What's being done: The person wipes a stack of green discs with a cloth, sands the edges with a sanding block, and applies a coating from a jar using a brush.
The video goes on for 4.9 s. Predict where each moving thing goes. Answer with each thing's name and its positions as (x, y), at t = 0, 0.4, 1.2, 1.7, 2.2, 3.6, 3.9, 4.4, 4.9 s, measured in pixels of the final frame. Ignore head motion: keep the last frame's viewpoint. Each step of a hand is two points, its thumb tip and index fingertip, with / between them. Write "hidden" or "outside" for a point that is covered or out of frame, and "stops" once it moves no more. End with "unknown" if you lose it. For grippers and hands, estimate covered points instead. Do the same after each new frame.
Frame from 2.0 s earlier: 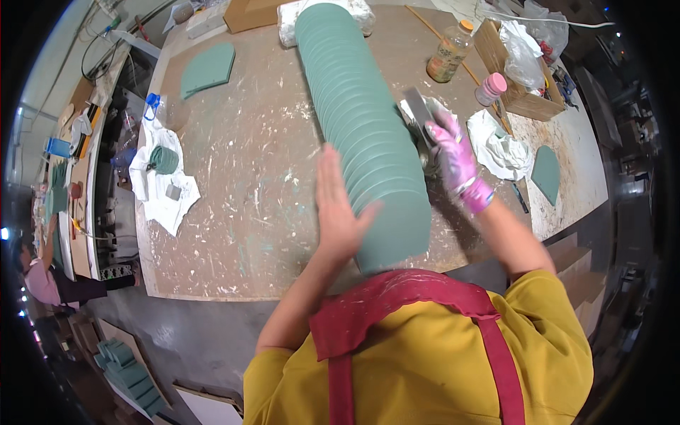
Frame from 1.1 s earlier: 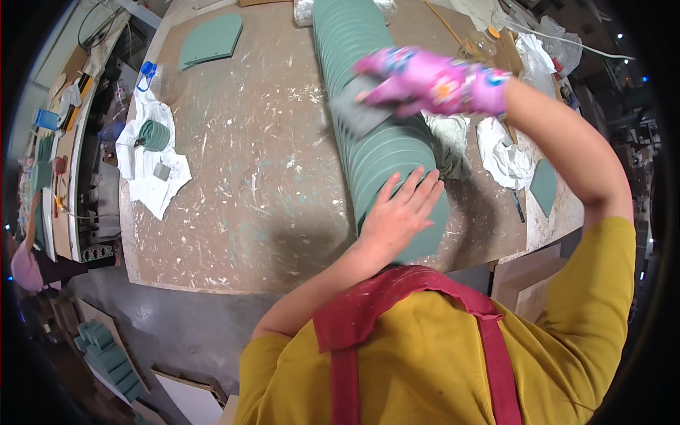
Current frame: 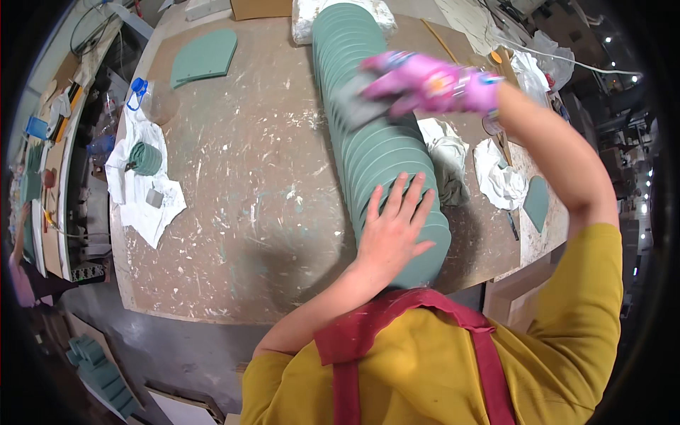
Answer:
gray sanding block: (359, 101) (338, 113) (401, 43) (334, 87) (429, 48) (324, 106) (324, 102) (348, 88) (328, 139)
left hand: (425, 242)/(428, 191) (427, 243)/(431, 192) (432, 238)/(432, 180) (425, 183)/(427, 149) (418, 166)/(420, 131) (427, 165)/(424, 131) (426, 165)/(424, 131) (440, 183)/(438, 143) (439, 197)/(439, 158)
right hand: (398, 110)/(365, 90) (374, 117)/(340, 105) (431, 52)/(400, 31) (367, 100)/(342, 82) (434, 63)/(436, 40) (355, 100)/(327, 99) (359, 97)/(329, 88) (388, 90)/(352, 78) (354, 135)/(334, 133)

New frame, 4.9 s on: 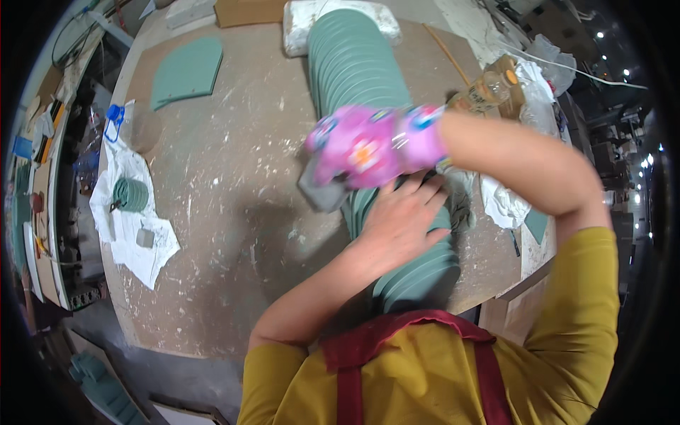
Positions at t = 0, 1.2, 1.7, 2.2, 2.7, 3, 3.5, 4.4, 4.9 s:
gray sanding block: (323, 184) (388, 51) (312, 49) (314, 76) (381, 6) (374, 8) (322, 7) (325, 19) (406, 43)
left hand: (441, 232)/(440, 190) (416, 202)/(421, 162) (426, 181)/(421, 144) (427, 181)/(421, 145) (432, 180)/(426, 145) (429, 180)/(423, 145) (431, 179)/(423, 144) (428, 179)/(420, 145) (419, 171)/(421, 142)
right hand: (352, 178)/(328, 176) (402, 75)/(397, 46) (339, 60)/(316, 44) (348, 60)/(324, 35) (388, 15)/outside (376, 22)/(375, 0) (331, 18)/(320, 3) (339, 32)/(333, 11) (409, 49)/(415, 41)

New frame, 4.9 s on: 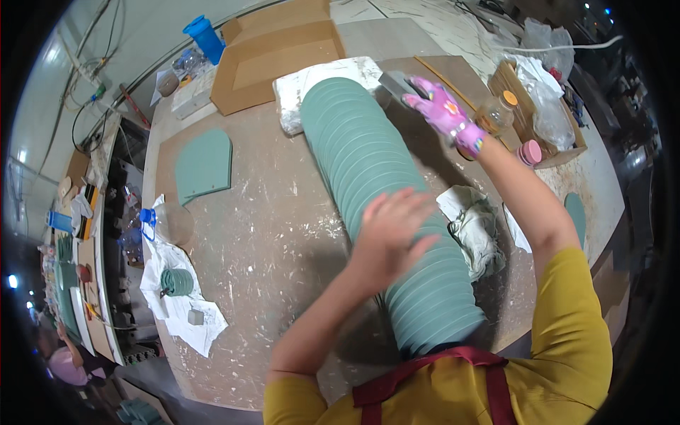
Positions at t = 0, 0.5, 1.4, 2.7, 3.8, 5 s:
gray sanding block: (399, 87) (471, 200) (497, 173) stops
green-stained white cloth: (473, 231) (473, 231) (471, 227) (361, 99) (399, 121) (413, 145)
left hand: (432, 235)/(430, 205) (357, 100)/(344, 92) (283, 142)/(283, 142) (316, 148)/(303, 137) (316, 145)/(304, 135) (377, 212)/(352, 178)
right hand: (402, 95)/(408, 80) (485, 212)/(482, 189) (459, 262)/(462, 229) (349, 83)/(348, 78) (399, 116)/(387, 119) (414, 133)/(399, 128)

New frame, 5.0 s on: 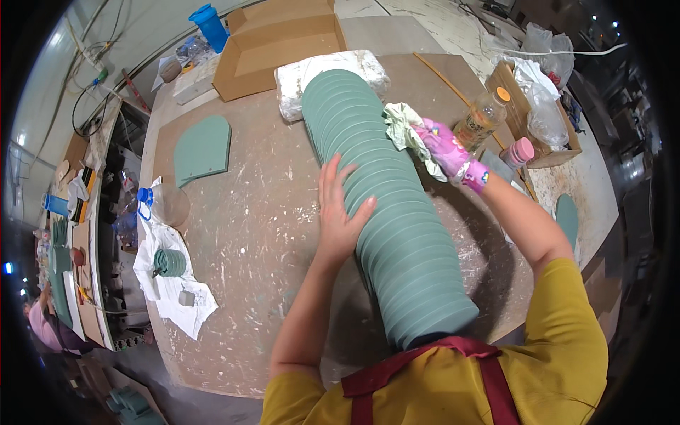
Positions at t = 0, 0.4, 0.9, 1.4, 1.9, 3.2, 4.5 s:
green-stained white cloth: (410, 134) (339, 162) (394, 147) (322, 135) (363, 129) (372, 179) (408, 234)
left hand: (372, 198)/(349, 163) (369, 202)/(347, 176) (406, 178)/(383, 122) (351, 159)/(349, 136) (404, 172)/(405, 158) (409, 214)/(420, 194) (429, 262)/(440, 238)
right hand: (412, 123)/(398, 119) (345, 152)/(334, 124) (395, 170)/(385, 134) (393, 211)/(408, 159) (386, 210)/(407, 159) (414, 265)/(423, 198) (432, 326)/(454, 260)

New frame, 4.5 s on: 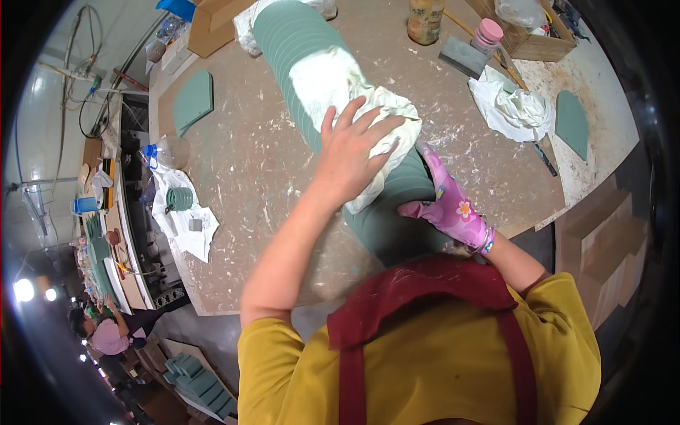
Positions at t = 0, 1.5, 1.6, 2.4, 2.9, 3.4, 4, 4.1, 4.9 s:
green-stained white cloth: (356, 117) (450, 193) (474, 128) (396, 110) (383, 103) (376, 90) (385, 103) (363, 85) (392, 124)
left hand: (385, 143)/(393, 118) (410, 238)/(365, 187) (372, 221)/(312, 194) (325, 79)/(329, 73) (327, 79)/(331, 73) (326, 79)/(329, 74) (318, 91)/(318, 75) (320, 89)/(319, 73) (315, 96)/(308, 78)
right hand: (400, 213)/(421, 144) (462, 173)/(458, 124) (476, 109)/(484, 68) (391, 97)/(390, 81) (378, 97)/(374, 83) (372, 87)/(374, 75) (383, 96)/(382, 84) (359, 80)/(359, 72) (391, 120)/(393, 105)

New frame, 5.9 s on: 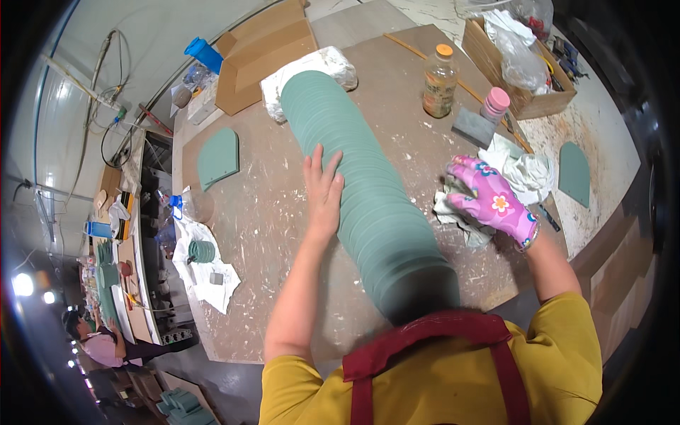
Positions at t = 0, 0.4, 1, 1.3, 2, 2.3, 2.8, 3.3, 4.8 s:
small pink jar: (493, 107) (493, 107) (496, 106) (501, 104) (335, 217) (298, 239) (303, 243) (309, 241) (389, 305)
pink jar lid: (498, 98) (498, 98) (499, 97) (508, 97) (433, 162) (442, 166) stops
small paint brush: (511, 129) (511, 129) (511, 129) (511, 129) (511, 129) (510, 121) (508, 113) (492, 105) (399, 319)
left hand: (339, 174)/(339, 153) (334, 181)/(322, 157) (326, 241)/(329, 227) (337, 236)/(328, 220) (362, 224)/(316, 189) (313, 241)/(281, 223) (326, 245)/(283, 225) (332, 242)/(291, 222) (402, 318)/(383, 287)
right hand: (453, 198)/(451, 169) (478, 136)/(479, 112) (490, 102)/(491, 81) (501, 96)/(502, 74) (426, 162)/(442, 149) (483, 118)/(485, 117) (502, 115)/(510, 110) (497, 112)/(497, 109) (416, 319)/(412, 309)

